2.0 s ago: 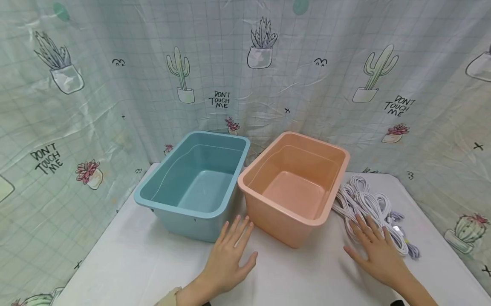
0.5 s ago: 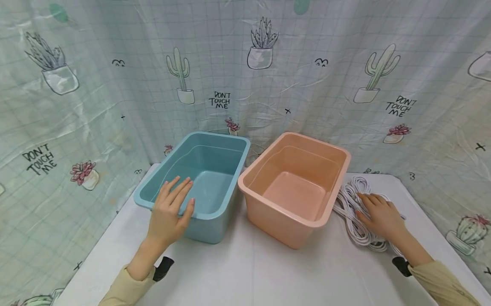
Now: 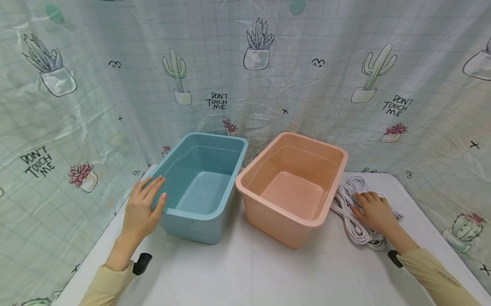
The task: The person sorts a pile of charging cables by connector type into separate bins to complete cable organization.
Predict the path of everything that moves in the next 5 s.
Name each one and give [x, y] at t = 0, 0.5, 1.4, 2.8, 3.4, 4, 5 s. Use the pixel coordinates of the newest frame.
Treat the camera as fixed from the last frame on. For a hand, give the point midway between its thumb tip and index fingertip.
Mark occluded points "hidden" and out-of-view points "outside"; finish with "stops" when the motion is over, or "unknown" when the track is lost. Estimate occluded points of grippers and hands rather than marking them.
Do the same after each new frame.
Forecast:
coiled white charging cable: hidden [367, 204] [365, 204] [386, 179] [383, 162] [364, 140] [273, 136]
right hand: [354, 202] [350, 199] [352, 199] [375, 181] [370, 165] [352, 146] [267, 142]

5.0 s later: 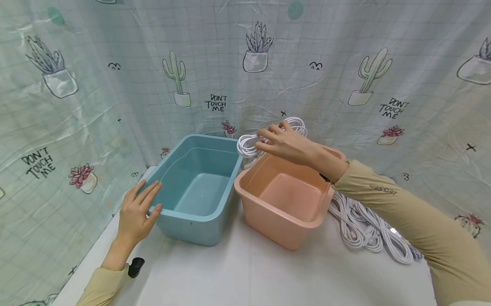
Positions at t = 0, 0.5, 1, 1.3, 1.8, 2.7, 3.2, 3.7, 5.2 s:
coiled white charging cable: [272, 138] [238, 146] [217, 147] [208, 150] [203, 156] [214, 197] stops
right hand: [266, 144] [224, 147] [203, 156] [196, 161] [190, 168] [214, 157] [244, 153] [268, 153] [356, 192]

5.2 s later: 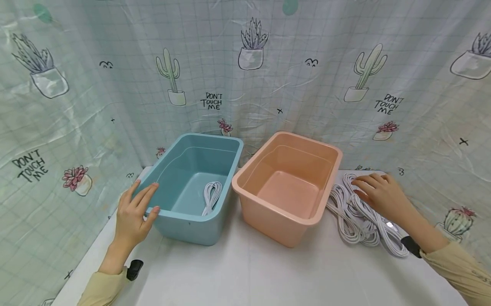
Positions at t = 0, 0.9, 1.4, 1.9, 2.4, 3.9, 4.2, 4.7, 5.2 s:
coiled white charging cable: [343, 216] [343, 216] [343, 215] [343, 215] [344, 215] [361, 206] [362, 199] [371, 177] [375, 155]
right hand: [353, 189] [345, 208] [338, 212] [335, 211] [334, 210] [355, 200] [355, 191] [369, 174] [372, 155]

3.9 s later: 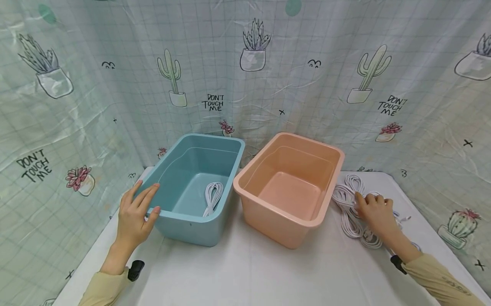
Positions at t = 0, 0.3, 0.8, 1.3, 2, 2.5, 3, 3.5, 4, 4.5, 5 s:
coiled white charging cable: [364, 210] [365, 202] [376, 181] [380, 160] [345, 146] [306, 144] [272, 144] [241, 146] [214, 152] [202, 157] [208, 198]
right hand: [358, 203] [358, 194] [373, 178] [376, 158] [339, 148] [300, 146] [269, 142] [237, 141] [209, 148] [196, 153] [201, 151]

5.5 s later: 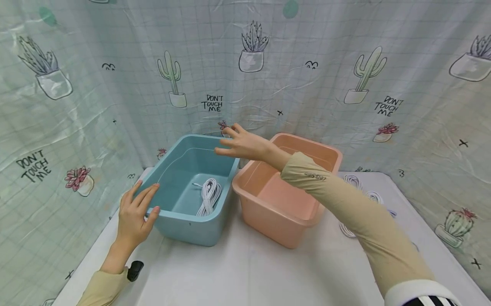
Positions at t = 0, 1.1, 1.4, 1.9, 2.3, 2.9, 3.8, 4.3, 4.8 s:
right hand: [223, 149] [272, 153] [282, 156] [301, 164] [315, 172] [337, 181] [357, 200] [363, 205] [361, 206]

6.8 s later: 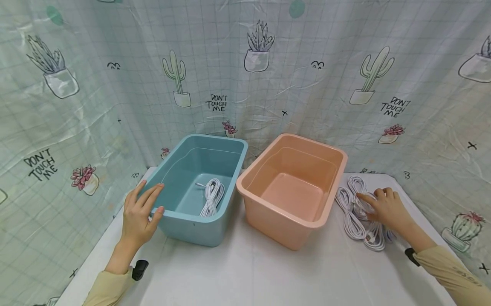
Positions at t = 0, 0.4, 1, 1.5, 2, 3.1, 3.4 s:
coiled white charging cable: [384, 218] [388, 204] [384, 176] [372, 163] [355, 158] [285, 153] [263, 151]
right hand: [358, 206] [361, 196] [359, 172] [347, 163] [331, 162] [264, 163] [242, 161]

